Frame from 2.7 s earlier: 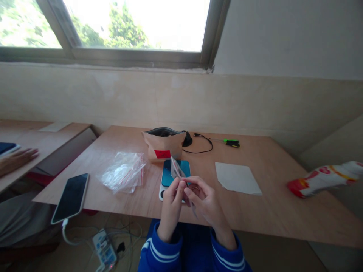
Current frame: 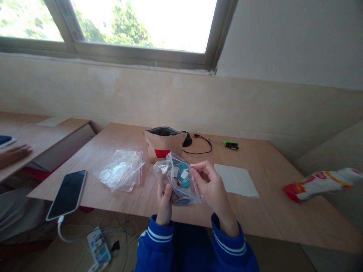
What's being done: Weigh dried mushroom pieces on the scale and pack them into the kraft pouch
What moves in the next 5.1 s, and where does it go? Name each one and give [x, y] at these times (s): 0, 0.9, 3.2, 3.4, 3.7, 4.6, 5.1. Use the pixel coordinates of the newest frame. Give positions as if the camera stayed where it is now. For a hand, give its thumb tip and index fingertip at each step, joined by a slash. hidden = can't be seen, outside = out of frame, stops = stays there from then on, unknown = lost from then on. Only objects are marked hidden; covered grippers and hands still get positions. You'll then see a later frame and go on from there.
clear zip bag: [178, 181] [177, 181] [122, 167] [115, 166] stops
handful of dried mushroom pieces: [178, 192] [174, 178] [195, 175] [195, 171] [189, 144] [160, 128] [160, 129]
left hand: [168, 183]/[169, 172] [164, 165]/[175, 165] [124, 169]/[113, 163] [119, 164]/[98, 157] [156, 149]/[154, 133] [158, 140]/[162, 141] [153, 141]/[152, 134]
right hand: [193, 169]/[192, 168] [185, 173]/[178, 169] [198, 168]/[199, 171] [199, 164]/[201, 166] [197, 133]/[197, 134] [158, 136]/[154, 132] [162, 128]/[158, 124]

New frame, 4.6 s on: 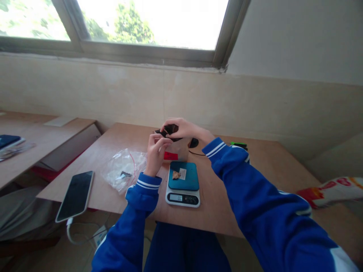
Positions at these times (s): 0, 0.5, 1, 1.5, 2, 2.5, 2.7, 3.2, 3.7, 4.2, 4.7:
kraft pouch with red label: [175, 148] [175, 145] [173, 144] [173, 144] [174, 143] [177, 172] stops
clear zip bag: [124, 169] [124, 169] [124, 169] [124, 169] [124, 169] [124, 169] [124, 169] [130, 168] [183, 147] [191, 155] [193, 157]
small tan mushroom piece: [176, 175] [176, 175] [172, 173] [183, 124] hidden hidden hidden hidden hidden hidden hidden
dark mushroom piece: hidden [156, 181] [155, 181] [151, 124] hidden hidden hidden hidden hidden hidden hidden
dark mushroom strip: [125, 174] [125, 174] [125, 174] hidden hidden hidden hidden hidden hidden [178, 163] [180, 169]
left hand: [167, 142]/[171, 143] [163, 143]/[161, 135] [156, 184]/[158, 179] [158, 124]/[162, 124] [160, 130]/[164, 126] [148, 143]/[147, 134] [135, 151]/[127, 150] [127, 162]/[126, 160] [175, 157]/[173, 149] [175, 159]/[175, 152] [176, 158]/[173, 156]
right hand: [168, 137]/[163, 133] [173, 130]/[168, 126] [173, 179]/[170, 179] [189, 124]/[184, 122] [182, 139]/[181, 128] [189, 138]/[184, 138] [193, 139]/[188, 139] [192, 163]/[187, 161] [177, 162]/[177, 155] [187, 161]/[186, 157] [182, 166]/[181, 162]

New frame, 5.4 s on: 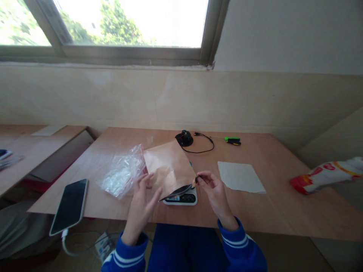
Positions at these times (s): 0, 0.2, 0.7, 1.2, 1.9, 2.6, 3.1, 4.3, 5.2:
kraft pouch with red label: [170, 169] [171, 167] [177, 153] [171, 145] [191, 155] [245, 237] [254, 242] [186, 175] [167, 145]
left hand: [156, 187]/[151, 174] [167, 191]/[170, 177] [165, 147]/[165, 144] [157, 144]/[157, 137] [159, 129]/[164, 134] [171, 170]/[180, 167] [171, 167]/[173, 184] [171, 145]/[172, 137] [160, 129]/[161, 128]
right hand: [198, 178]/[198, 175] [197, 183]/[199, 178] [187, 146]/[184, 145] [185, 146]/[186, 133] [212, 123]/[203, 128] [257, 175]/[243, 180] [270, 169]/[252, 179] [194, 132]/[190, 135] [162, 128]/[168, 131]

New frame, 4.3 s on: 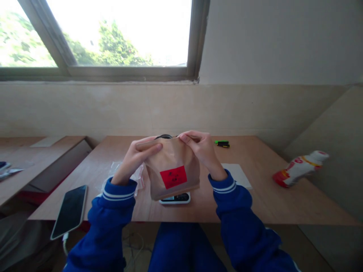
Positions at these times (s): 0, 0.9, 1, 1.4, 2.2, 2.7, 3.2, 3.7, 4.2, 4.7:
kraft pouch with red label: [172, 168] [161, 149] [161, 149] [162, 149] [161, 148] [157, 151] stops
white paper sheet: [237, 175] [237, 175] [237, 175] [237, 175] [227, 174] [228, 175] [238, 159] [238, 155] [245, 159] [245, 159]
left hand: [161, 146]/[163, 140] [155, 135]/[155, 135] [155, 135]/[155, 136] [153, 134]/[153, 134] [154, 146]/[141, 139] [139, 139]/[139, 146] unknown
right hand: [179, 135]/[177, 138] [156, 134]/[162, 137] [157, 134]/[162, 137] [160, 132]/[164, 136] [244, 175]/[246, 171] [240, 169]/[245, 165] [254, 157]/[261, 154] [245, 155]/[245, 151] [199, 178]/[194, 178] [180, 200]/[179, 205]

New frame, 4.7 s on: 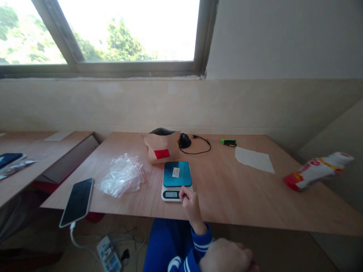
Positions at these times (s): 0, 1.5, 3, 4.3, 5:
kraft pouch with red label: [162, 147] [162, 147] [162, 147] [162, 151] [164, 170]
clear zip bag: [123, 175] [123, 175] [188, 177] [143, 181] [141, 183]
left hand: [259, 270]/[253, 264] [140, 166]/[134, 169] [174, 189]/[174, 178] [138, 183]/[142, 176] [141, 181]/[145, 175]
right hand: [183, 198]/[181, 203] [214, 195]/[212, 197] [205, 178]/[200, 189] [158, 131]/[154, 136] [176, 190]/[162, 171]

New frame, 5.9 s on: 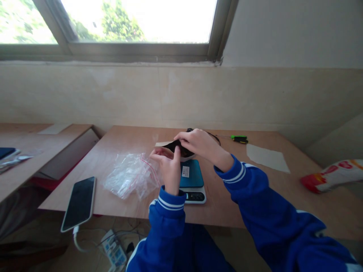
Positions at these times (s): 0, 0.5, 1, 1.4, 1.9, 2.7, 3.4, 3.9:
kraft pouch with red label: [173, 150] [180, 149] [183, 148] [181, 145] [180, 143] [180, 142] [180, 142] [179, 145]
pair of brown mushroom pieces: hidden hidden hidden hidden [182, 120] [183, 167] [188, 171] [188, 171]
left hand: [177, 150]/[163, 151] [174, 145]/[167, 133] [173, 142]/[168, 134] [167, 134]/[164, 127] [163, 131]/[164, 134] [164, 132]/[164, 135] [164, 134]/[165, 137] [164, 136]/[165, 138]
right hand: [181, 140]/[176, 140] [178, 134]/[172, 136] [176, 144]/[178, 142] [177, 135]/[174, 137] [183, 120]/[180, 120] [182, 169]/[178, 166] [197, 165]/[193, 164] [184, 127]/[176, 132]

